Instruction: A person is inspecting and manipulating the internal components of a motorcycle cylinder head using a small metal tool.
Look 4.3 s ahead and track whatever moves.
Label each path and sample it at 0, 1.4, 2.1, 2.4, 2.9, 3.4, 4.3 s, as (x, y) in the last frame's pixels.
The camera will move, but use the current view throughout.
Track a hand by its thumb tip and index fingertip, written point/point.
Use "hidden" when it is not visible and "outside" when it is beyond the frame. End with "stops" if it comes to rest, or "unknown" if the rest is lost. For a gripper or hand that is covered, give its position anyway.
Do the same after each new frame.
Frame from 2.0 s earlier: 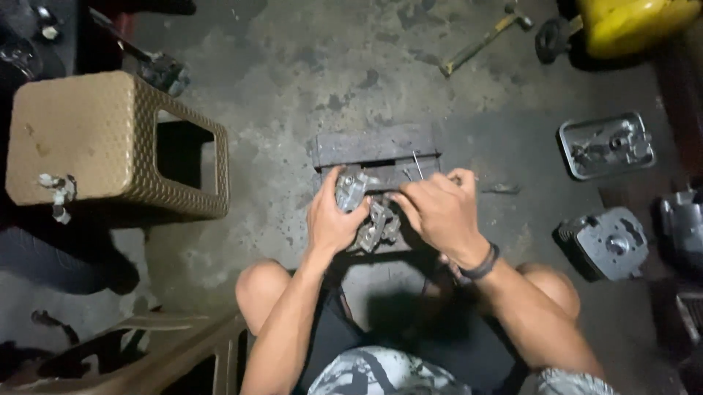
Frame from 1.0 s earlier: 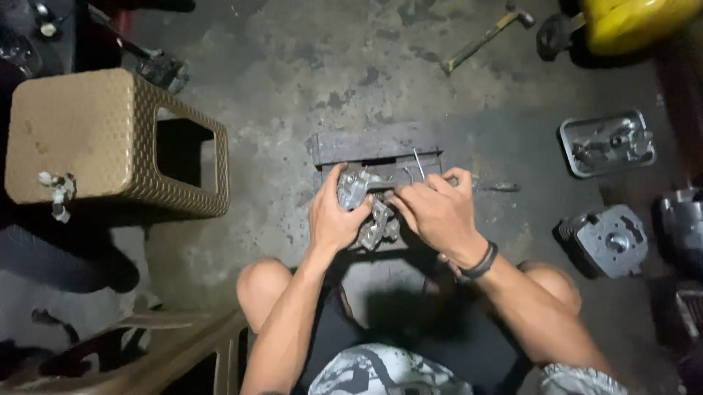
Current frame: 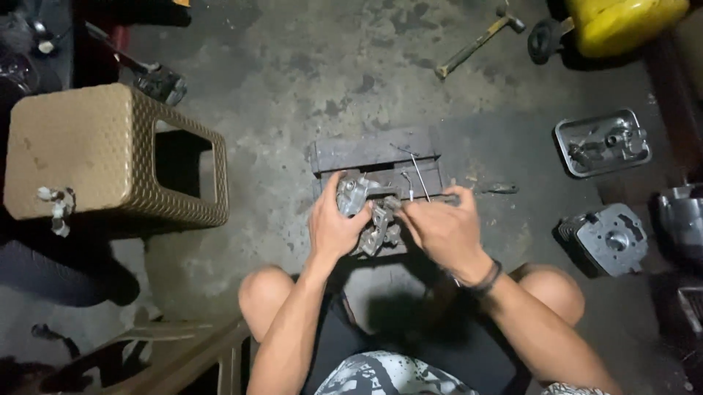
small thin metal scraper tool: (429, 200) (433, 203) (431, 201) (430, 202) (421, 208) (419, 215) (415, 216)
right hand: (399, 209)/(409, 217) (403, 216)/(411, 224) (406, 211)/(407, 214) (403, 211)/(409, 216) (419, 209)/(423, 205) (422, 217)/(420, 211) (406, 216)/(409, 213)

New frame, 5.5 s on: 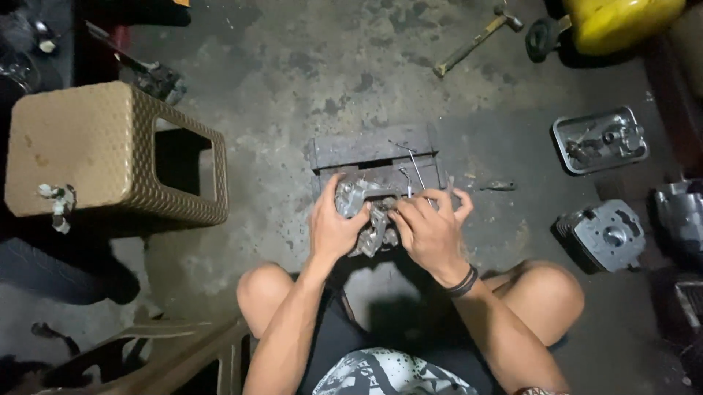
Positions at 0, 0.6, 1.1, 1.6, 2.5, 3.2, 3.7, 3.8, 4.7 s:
small thin metal scraper tool: (417, 203) (415, 209) (414, 207) (418, 213) (423, 216) (422, 214) (420, 212) (422, 215) (424, 221)
left hand: (369, 207)/(341, 174) (371, 210)/(340, 176) (372, 210)/(342, 177) (371, 211)/(343, 177) (375, 211)/(351, 177) (381, 209)/(362, 179) stops
right hand: (393, 211)/(396, 208) (399, 218)/(401, 213) (397, 212)/(400, 210) (400, 221)/(402, 218) (404, 224)/(407, 221) (407, 221)/(408, 217) (405, 219)/(408, 215) (408, 221)/(411, 217) (409, 226)/(412, 223)

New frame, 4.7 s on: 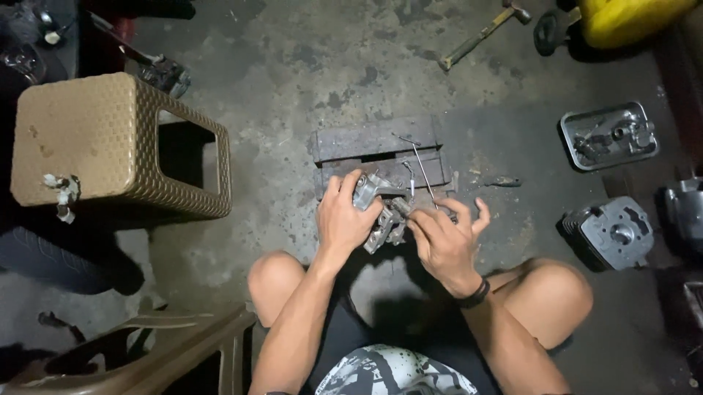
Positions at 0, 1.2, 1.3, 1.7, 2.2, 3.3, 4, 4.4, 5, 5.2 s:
small thin metal scraper tool: (425, 215) (412, 198) (418, 194) (418, 194) (429, 198) (412, 198) (415, 197) (413, 201) (422, 206) (422, 206)
right hand: (409, 220)/(412, 217) (407, 203)/(408, 201) (417, 198)/(418, 196) (416, 195)/(419, 193) (408, 197)/(427, 212) (395, 200)/(413, 207) (411, 197)/(408, 193) (410, 204)/(407, 200) (402, 211)/(404, 207) (402, 212)/(402, 208)

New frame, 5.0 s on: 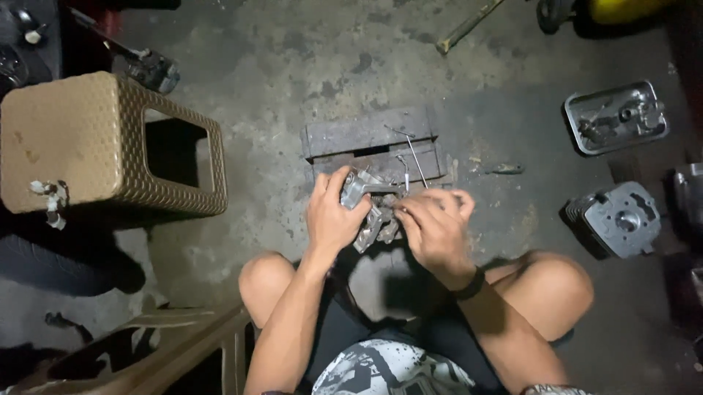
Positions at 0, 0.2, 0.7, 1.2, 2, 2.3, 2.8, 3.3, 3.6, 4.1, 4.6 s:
small thin metal scraper tool: (415, 204) (416, 204) (404, 200) (407, 188) (402, 187) (409, 181) (409, 181) (411, 180) (413, 182) (412, 185) (417, 187)
left hand: (369, 200)/(349, 170) (367, 198)/(347, 168) (361, 189)/(340, 166) (354, 182)/(338, 161) (357, 181)/(347, 158) stops
right hand: (394, 210)/(397, 206) (395, 211)/(395, 206) (390, 204)/(390, 196) (382, 200)/(384, 194) (383, 200)/(384, 196) (385, 196)/(388, 190) (385, 196)/(389, 189) (390, 194)/(393, 189) stops

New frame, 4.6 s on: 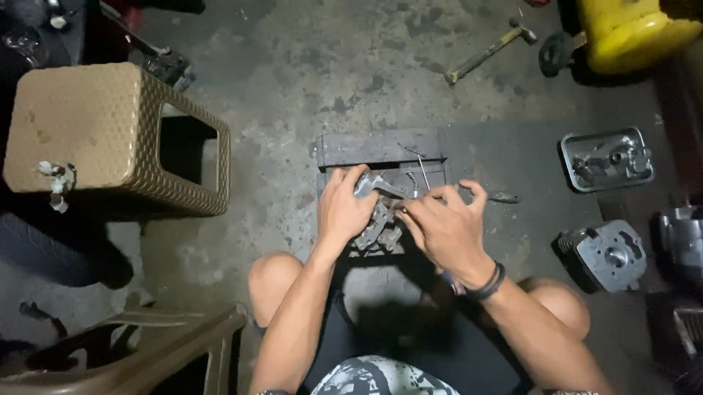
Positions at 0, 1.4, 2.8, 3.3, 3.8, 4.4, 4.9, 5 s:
small thin metal scraper tool: (432, 202) (423, 197) (432, 197) (438, 198) (448, 196) (436, 195) stops
right hand: (404, 212)/(406, 208) (405, 203)/(412, 202) (405, 214)/(409, 211) (414, 207)/(420, 207) (435, 202)/(439, 201) (413, 204)/(418, 208) stops

